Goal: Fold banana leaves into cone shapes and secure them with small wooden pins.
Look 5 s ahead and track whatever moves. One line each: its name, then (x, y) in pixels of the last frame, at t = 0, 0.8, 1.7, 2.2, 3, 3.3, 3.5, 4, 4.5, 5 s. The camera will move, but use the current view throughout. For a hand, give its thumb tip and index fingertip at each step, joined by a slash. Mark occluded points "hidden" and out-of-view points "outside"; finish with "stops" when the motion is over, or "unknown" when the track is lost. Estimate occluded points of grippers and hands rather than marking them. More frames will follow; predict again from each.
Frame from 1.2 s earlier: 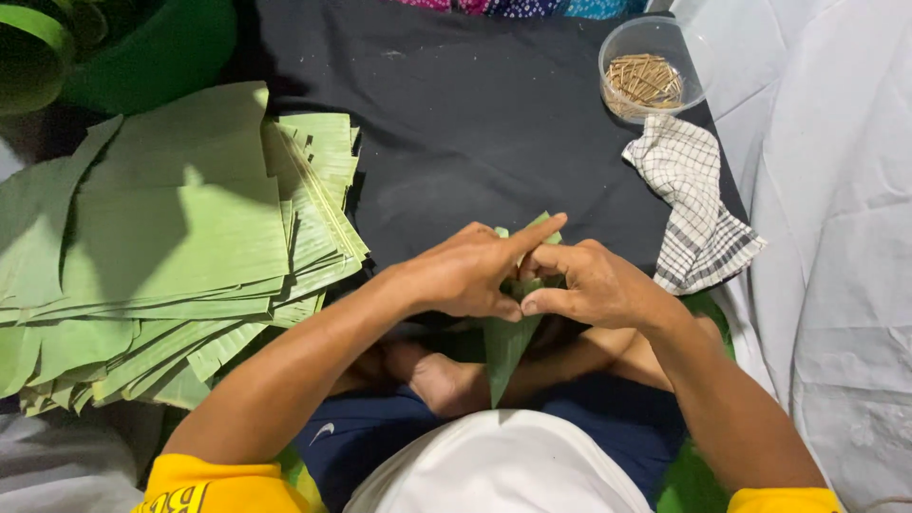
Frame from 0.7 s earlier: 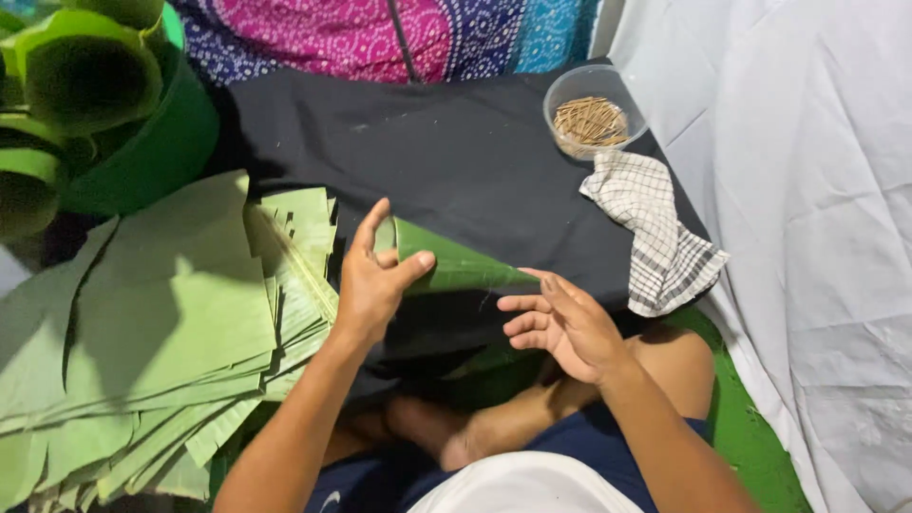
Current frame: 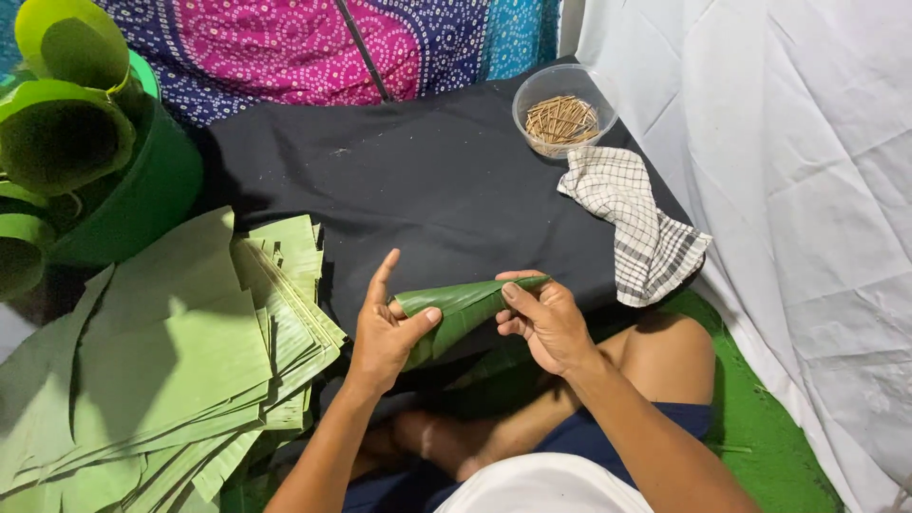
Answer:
green banana leaf cone: (459, 309) (454, 272) (528, 203) (523, 210) (462, 258) (443, 284) (436, 297) (436, 312) (448, 305) (464, 304)
small wooden pin: hidden hidden hidden hidden (478, 273) (461, 300) (460, 311) (462, 316) (465, 321) (473, 325)
left hand: (435, 312)/(397, 254) (444, 280)/(410, 237) (515, 205)/(483, 168) (513, 212)/(483, 176) (456, 281)/(412, 236) (443, 311)/(396, 266) (442, 324)/(395, 280) (449, 333)/(421, 308) (437, 320)/(387, 284) (439, 325)/(410, 288)
right hand: (512, 288)/(501, 280) (527, 267)/(535, 242) (560, 136)/(553, 132) (561, 136)/(561, 133) (496, 292)/(489, 275) (479, 320)/(470, 301) (480, 329)/(468, 311) (481, 336)/(473, 321) (478, 334)/(471, 318) (486, 334)/(482, 322)

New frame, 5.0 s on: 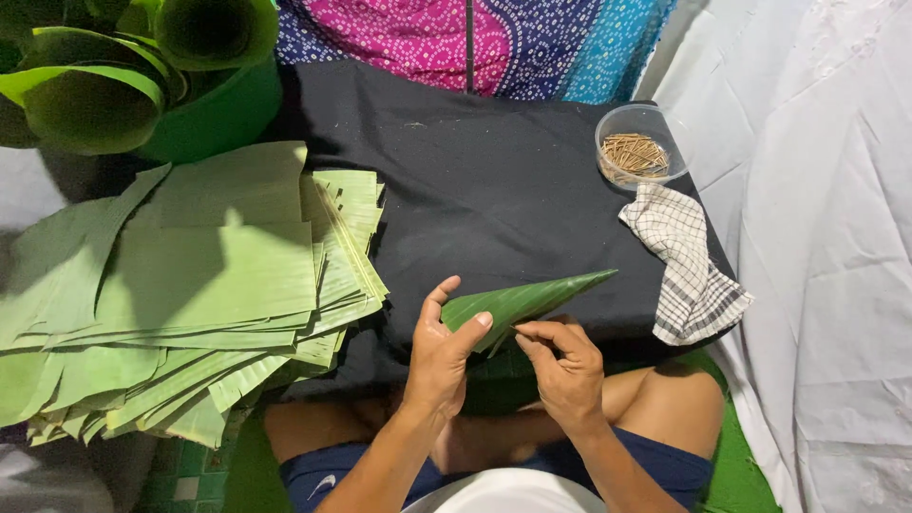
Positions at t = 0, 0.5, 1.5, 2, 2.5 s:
green banana leaf cone: (510, 305) (513, 313) (536, 354) (529, 364) (531, 377)
left hand: (485, 317)/(459, 278) (495, 324)/(470, 286) (528, 371)/(495, 293) (525, 384)/(503, 321) (507, 395)/(522, 394)
right hand: (522, 340)/(521, 327) (520, 342)/(521, 336) (539, 345)/(524, 303) (514, 373)/(514, 310) (522, 355)/(526, 320)

